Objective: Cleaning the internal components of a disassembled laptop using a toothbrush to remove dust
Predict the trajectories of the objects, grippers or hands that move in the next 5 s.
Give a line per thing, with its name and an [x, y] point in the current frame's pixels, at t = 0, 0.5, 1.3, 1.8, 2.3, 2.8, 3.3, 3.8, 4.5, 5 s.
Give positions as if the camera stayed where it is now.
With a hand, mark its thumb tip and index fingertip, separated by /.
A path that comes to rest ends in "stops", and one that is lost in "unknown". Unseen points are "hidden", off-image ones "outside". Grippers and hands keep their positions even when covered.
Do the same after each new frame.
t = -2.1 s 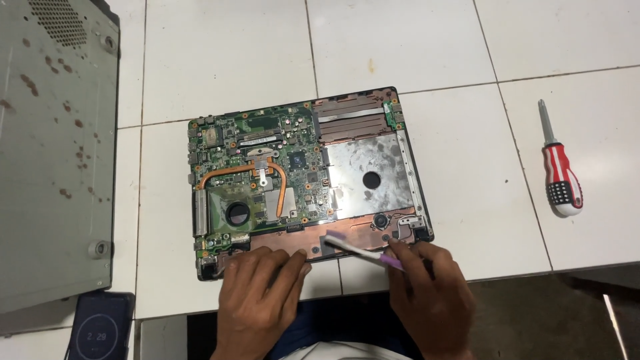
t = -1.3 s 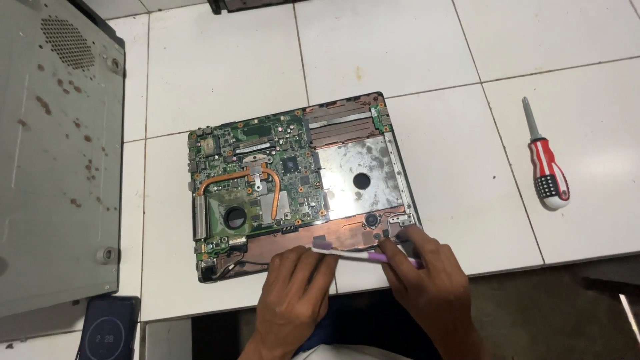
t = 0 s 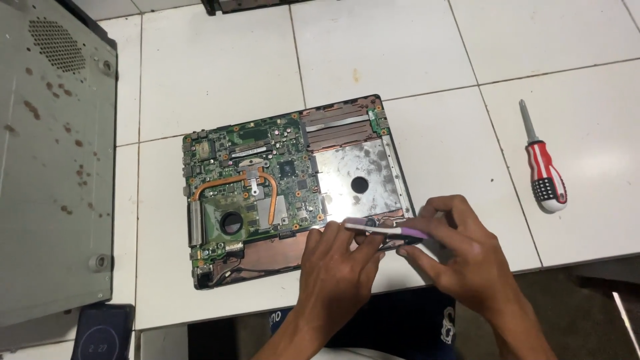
white and purple toothbrush: [388, 230] [388, 226] [400, 226] [406, 221] [423, 197] [353, 195] [366, 202] [243, 330] [437, 208] [453, 176]
opened laptop with exposed motherboard: [299, 191] [299, 191] [299, 191] [299, 191] [299, 191] [299, 191] [299, 191] [340, 194] [355, 177] [361, 174]
left hand: [378, 251]/[384, 229] [376, 249]/[385, 224] [373, 244]/[378, 227] [374, 244]/[378, 227] [380, 260]/[378, 226] [234, 239]/[205, 212] [220, 229]/[180, 202] [263, 177]/[250, 146] [310, 228]/[272, 233] [315, 235]/[290, 184]
right hand: [403, 250]/[405, 225] [404, 247]/[404, 219] [405, 250]/[402, 216] [403, 253]/[404, 212] [445, 224]/[434, 188] [410, 214]/[361, 187] [375, 231]/[378, 199] [258, 344]/[272, 299] [473, 230]/[455, 205] [494, 199]/[471, 167]

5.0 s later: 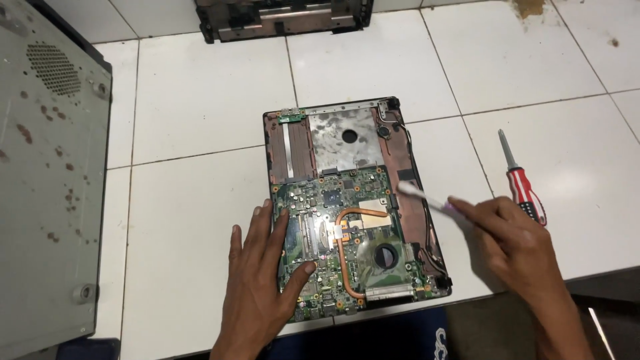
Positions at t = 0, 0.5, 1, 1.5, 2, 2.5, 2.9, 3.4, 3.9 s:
white and purple toothbrush: [440, 205] [431, 215] [408, 225] [417, 312] [426, 314] [356, 326] [351, 330] [383, 314] [358, 316]
left hand: [310, 263]/[286, 212] [313, 262]/[286, 208] [312, 259]/[288, 209] [310, 261]/[287, 212] [307, 272]/[286, 222] [306, 272]/[284, 221] [308, 271]/[285, 221] [315, 262]/[289, 214] [274, 254]/[280, 214]
right hand: [477, 228]/[457, 198] [465, 245]/[446, 214] [425, 258]/[416, 233] [437, 331]/[421, 303] [460, 333]/[440, 318] [396, 344]/[366, 327] [397, 342]/[366, 330] [427, 327]/[390, 315] [373, 334]/[378, 338]

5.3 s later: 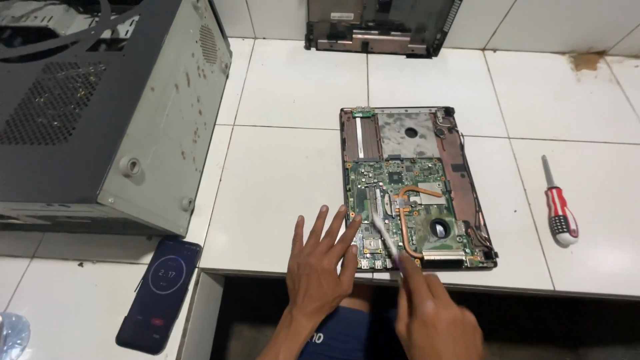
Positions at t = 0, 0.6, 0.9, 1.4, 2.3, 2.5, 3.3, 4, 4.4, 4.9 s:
white and purple toothbrush: [391, 247] [387, 231] [386, 198] [372, 185] [424, 166] [422, 203] [429, 248] [421, 280] [408, 281] [428, 288]
left hand: [354, 247]/[360, 217] [354, 245]/[362, 214] [354, 244]/[361, 214] [354, 243]/[360, 215] [353, 243]/[362, 213] [353, 243]/[361, 214] [353, 242]/[361, 213] [354, 241]/[362, 215] [356, 244]/[362, 216] [349, 262]/[357, 225]
right hand: [402, 285]/[401, 248] [392, 267]/[388, 229] [388, 225]/[384, 200] [373, 220]/[372, 191] [449, 185]/[432, 167] [470, 212]/[430, 193] [477, 280]/[439, 249] [457, 310]/[430, 279] [445, 322]/[415, 283] [456, 321]/[428, 287]

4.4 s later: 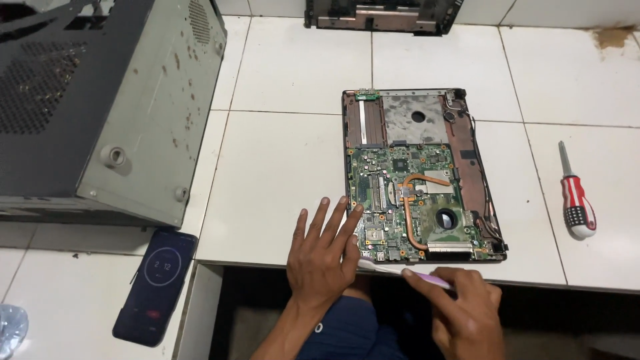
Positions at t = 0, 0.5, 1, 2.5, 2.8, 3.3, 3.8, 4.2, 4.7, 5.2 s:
white and purple toothbrush: [408, 274] [428, 281] [371, 286] [362, 292] [337, 277] [349, 260] [347, 283] [347, 251] [344, 192] [355, 174]
left hand: [353, 237]/[359, 208] [345, 256]/[354, 218] [338, 269]/[349, 220] [358, 303]/[356, 298] [339, 285]/[337, 284] [355, 276]/[352, 272] [351, 288]/[350, 288] [353, 254]/[345, 260] [348, 196]/[345, 200] [350, 183]/[353, 175]
right hand: [445, 316]/[415, 276] [457, 315]/[429, 281] [393, 318]/[380, 282] [509, 150]/[510, 130] [457, 100]/[461, 70] [467, 86]/[453, 78] [472, 87]/[450, 85] [473, 85]/[448, 85] [473, 85]/[454, 83] [475, 84]/[454, 83]

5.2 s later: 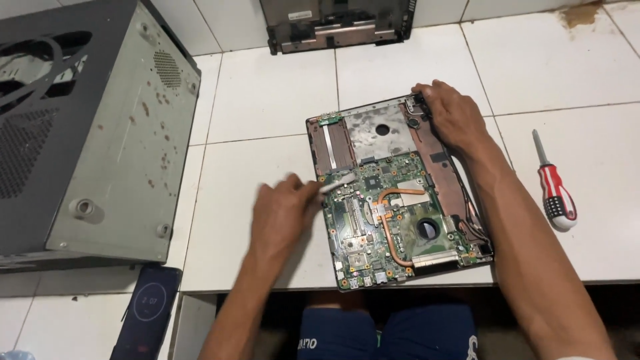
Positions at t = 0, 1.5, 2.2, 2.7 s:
white and purple toothbrush: [322, 190] [318, 202] [345, 249] [344, 281]
left hand: [317, 200]/[320, 191] [312, 210]/[308, 207] [341, 248]/[330, 247] [342, 279]/[330, 285]

